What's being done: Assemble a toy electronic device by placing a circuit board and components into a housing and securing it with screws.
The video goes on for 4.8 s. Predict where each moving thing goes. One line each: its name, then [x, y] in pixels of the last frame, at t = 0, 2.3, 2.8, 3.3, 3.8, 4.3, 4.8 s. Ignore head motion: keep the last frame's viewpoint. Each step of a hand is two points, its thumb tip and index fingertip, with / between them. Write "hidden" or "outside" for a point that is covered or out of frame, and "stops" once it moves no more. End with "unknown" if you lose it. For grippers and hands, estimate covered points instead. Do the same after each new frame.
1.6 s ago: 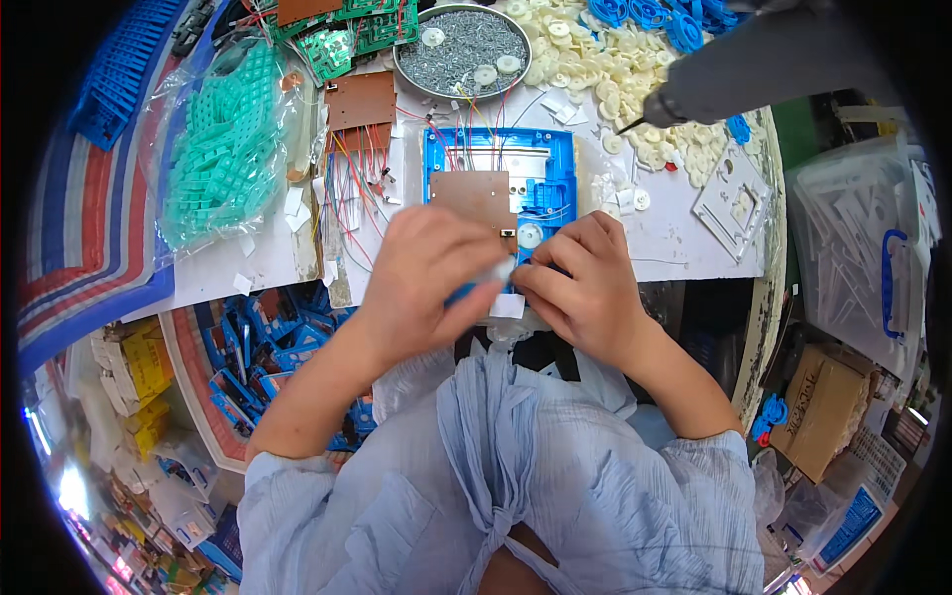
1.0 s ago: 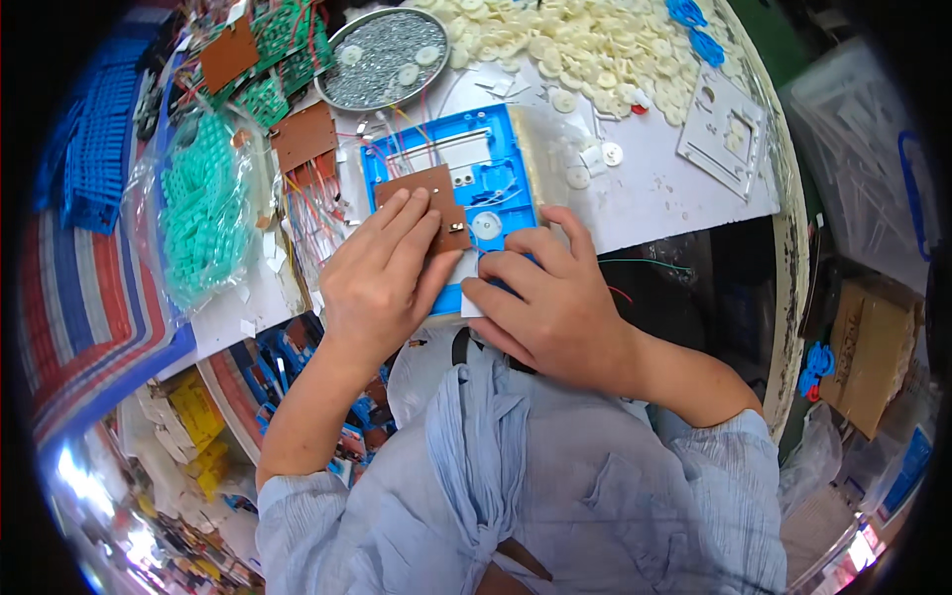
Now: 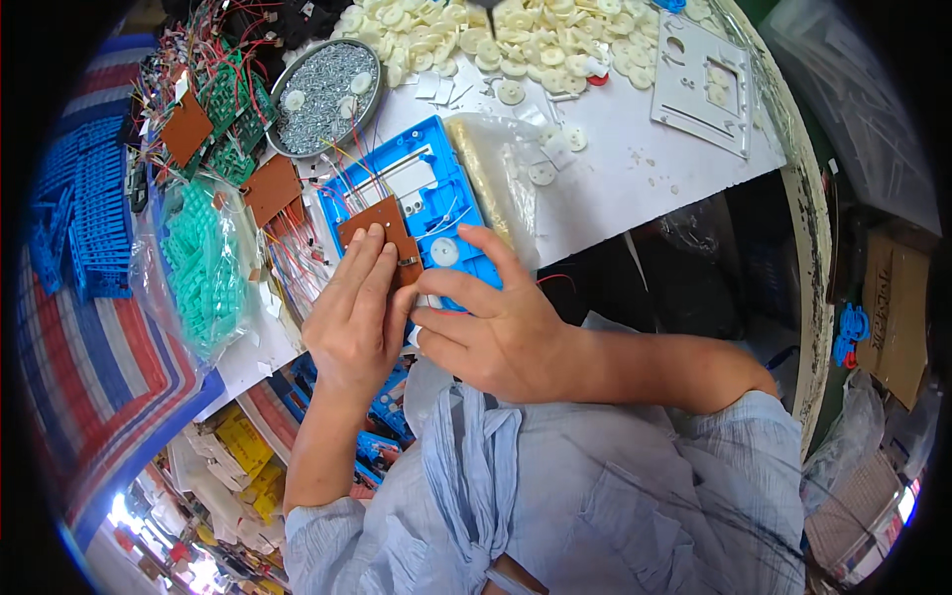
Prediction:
small copper coil: hidden [428, 288] [425, 303] [421, 299] stops
left hand: [401, 281]/[392, 245] [432, 310]/[431, 295] [410, 307]/[420, 313] [422, 320]/[428, 317] [412, 331]/[418, 320] [417, 327]/[412, 324] [418, 327]/[411, 323]
right hand: [447, 352]/[444, 343] [422, 278]/[448, 281] [436, 298]/[444, 289] [423, 300]/[440, 301] stops

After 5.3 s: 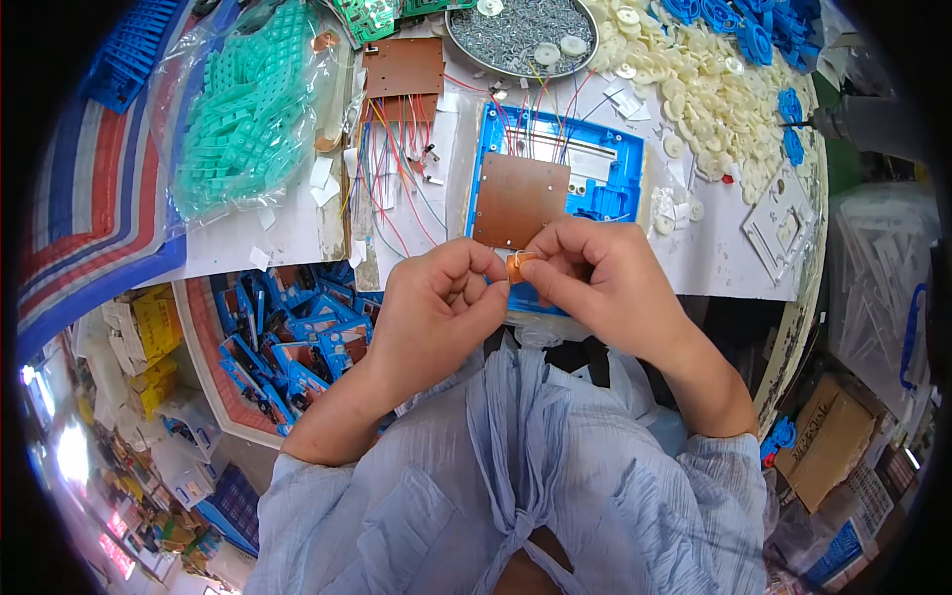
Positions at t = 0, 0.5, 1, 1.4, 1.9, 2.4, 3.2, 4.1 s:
left hand: [502, 289]/[496, 284] [512, 292]/[507, 286] [511, 287]/[508, 282] [508, 279]/[503, 276] [501, 269]/[502, 265] [477, 278]/[497, 267] [471, 287]/[488, 272] [454, 313]/[447, 306]
right hand: [531, 272]/[534, 264] [532, 295]/[537, 279] [535, 276]/[532, 269] [543, 281]/[531, 265] [537, 281]/[537, 267] [546, 281]/[530, 260] [517, 332]/[518, 269] [531, 327]/[514, 263]

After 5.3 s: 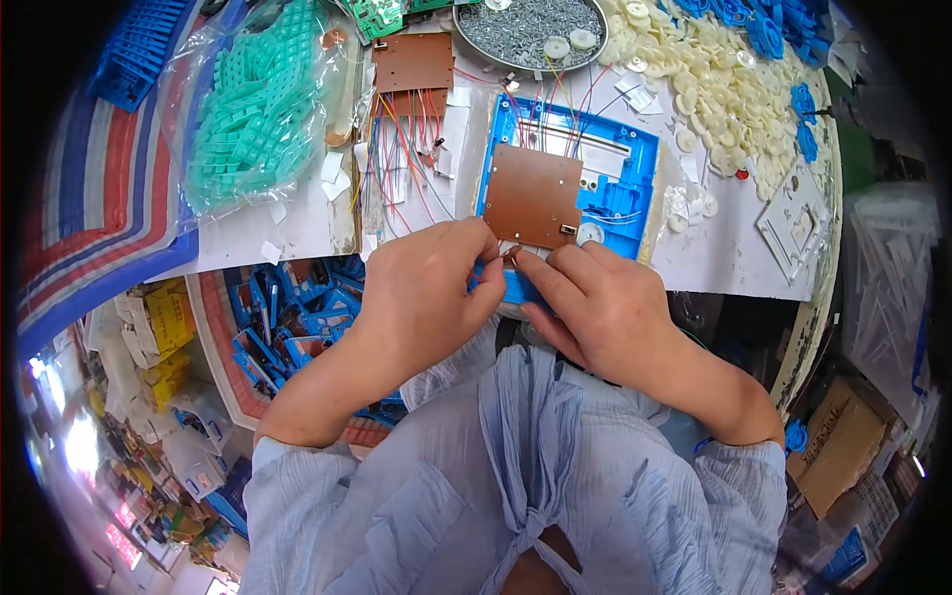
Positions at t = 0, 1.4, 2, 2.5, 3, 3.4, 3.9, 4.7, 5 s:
thin red wire: hidden hidden hidden [594, 285] [583, 291] [598, 284] [604, 267] [626, 276] [612, 272]
left hand: [493, 266]/[484, 257] [481, 240]/[481, 219] [546, 265]/[550, 198] [571, 293]/[582, 266] [532, 312]/[551, 280] [541, 324]/[587, 297] [549, 326]/[592, 306] [546, 313]/[579, 300] [552, 338]/[577, 328]
right hand: [535, 312]/[530, 263] [558, 331]/[534, 267] [584, 311]/[578, 259] [607, 307]/[613, 285] [614, 312]/[628, 311] [612, 315]/[611, 301] [622, 303]/[616, 297] [659, 287]/[654, 273] [634, 317]/[637, 299]

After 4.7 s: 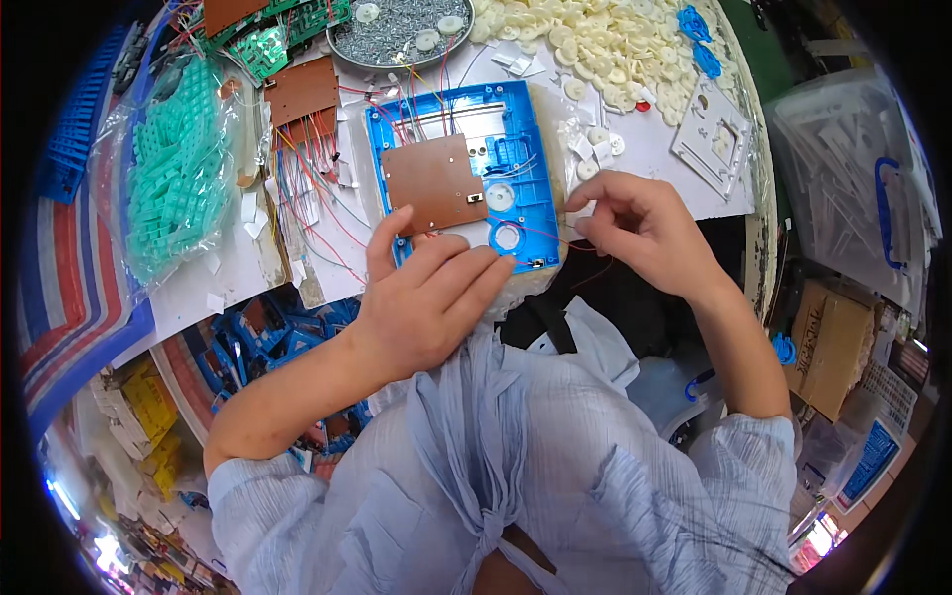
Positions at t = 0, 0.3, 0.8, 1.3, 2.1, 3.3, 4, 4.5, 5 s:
thin red wire: [541, 232] [528, 232] [526, 235] [525, 231] [512, 261] [488, 257] stops
blue and yellow wire pair: [412, 112] [412, 112] [412, 112] [412, 112] [412, 112] [474, 93] [447, 148] [446, 158] [450, 163]
left hand: [475, 290]/[501, 268] [488, 313]/[509, 296] [481, 307]/[521, 269] [478, 307]/[533, 265] [471, 281]/[498, 237] [416, 190]/[439, 128] [432, 201]/[460, 152] [422, 249]/[447, 204] [418, 256]/[446, 214]
right hand: [580, 234]/[571, 222] [563, 270]/[559, 251] [547, 275]/[558, 265] [550, 266]/[557, 256] [571, 254]/[580, 236] [468, 114]/[477, 114] [473, 233]/[463, 210] [480, 207]/[463, 151] [500, 208]/[482, 167]

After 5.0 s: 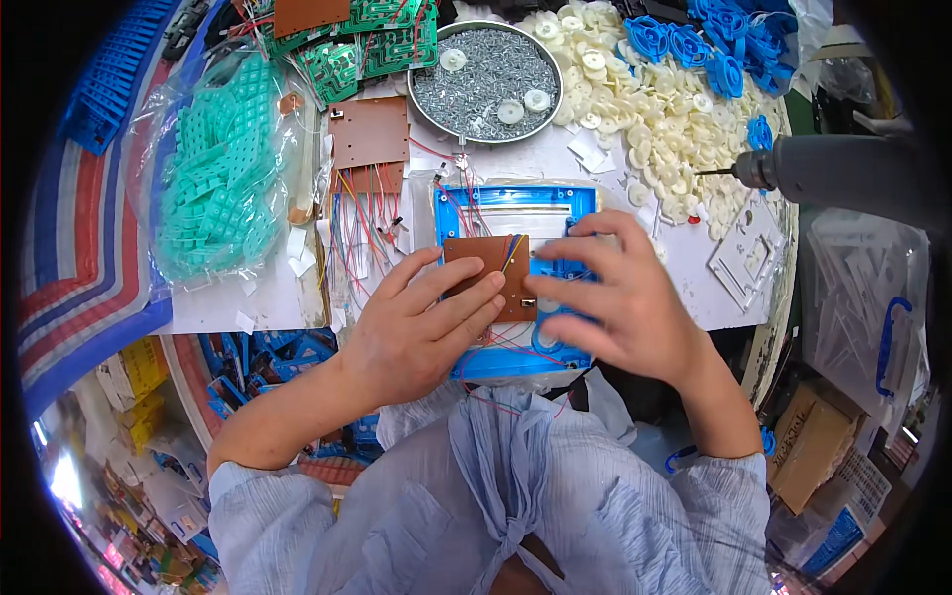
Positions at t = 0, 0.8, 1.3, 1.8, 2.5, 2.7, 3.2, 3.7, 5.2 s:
blue and yellow wire pair: [512, 251] [511, 252] [505, 249] [508, 245] [500, 258] [498, 255] [476, 280] [499, 254] [516, 248]
left hand: [461, 329]/[497, 300] [450, 330]/[491, 298] [448, 333]/[485, 299] [445, 314]/[487, 295] [462, 311]/[480, 292] [477, 283]/[489, 252] [476, 304]/[479, 262] [459, 296]/[481, 270] [527, 214]/[511, 209]
right hand: [552, 313]/[545, 272] [518, 101]/[524, 94] [506, 104]/[509, 90] [499, 441]/[471, 418] [570, 299]/[574, 272] [543, 285]/[549, 234] [509, 332]/[506, 246] [522, 276]/[519, 220] [549, 272]/[549, 265]

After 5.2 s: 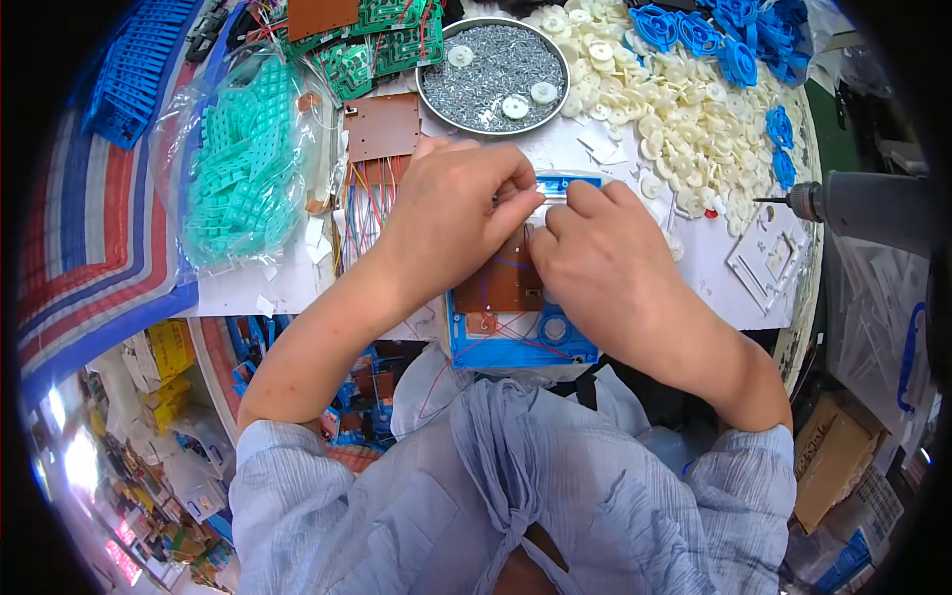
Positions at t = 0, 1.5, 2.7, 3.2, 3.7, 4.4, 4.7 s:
left hand: [532, 205]/[517, 200] [522, 228]/[520, 225] [541, 222]/[542, 212] [536, 212]/[528, 206] [533, 214]/[524, 211] stops
right hand: [556, 264]/[556, 257] [564, 296]/[569, 289] [578, 274]/[571, 260] [573, 248]/[575, 237] [569, 267]/[560, 248] [573, 282]/[558, 253] [565, 279]/[549, 242]

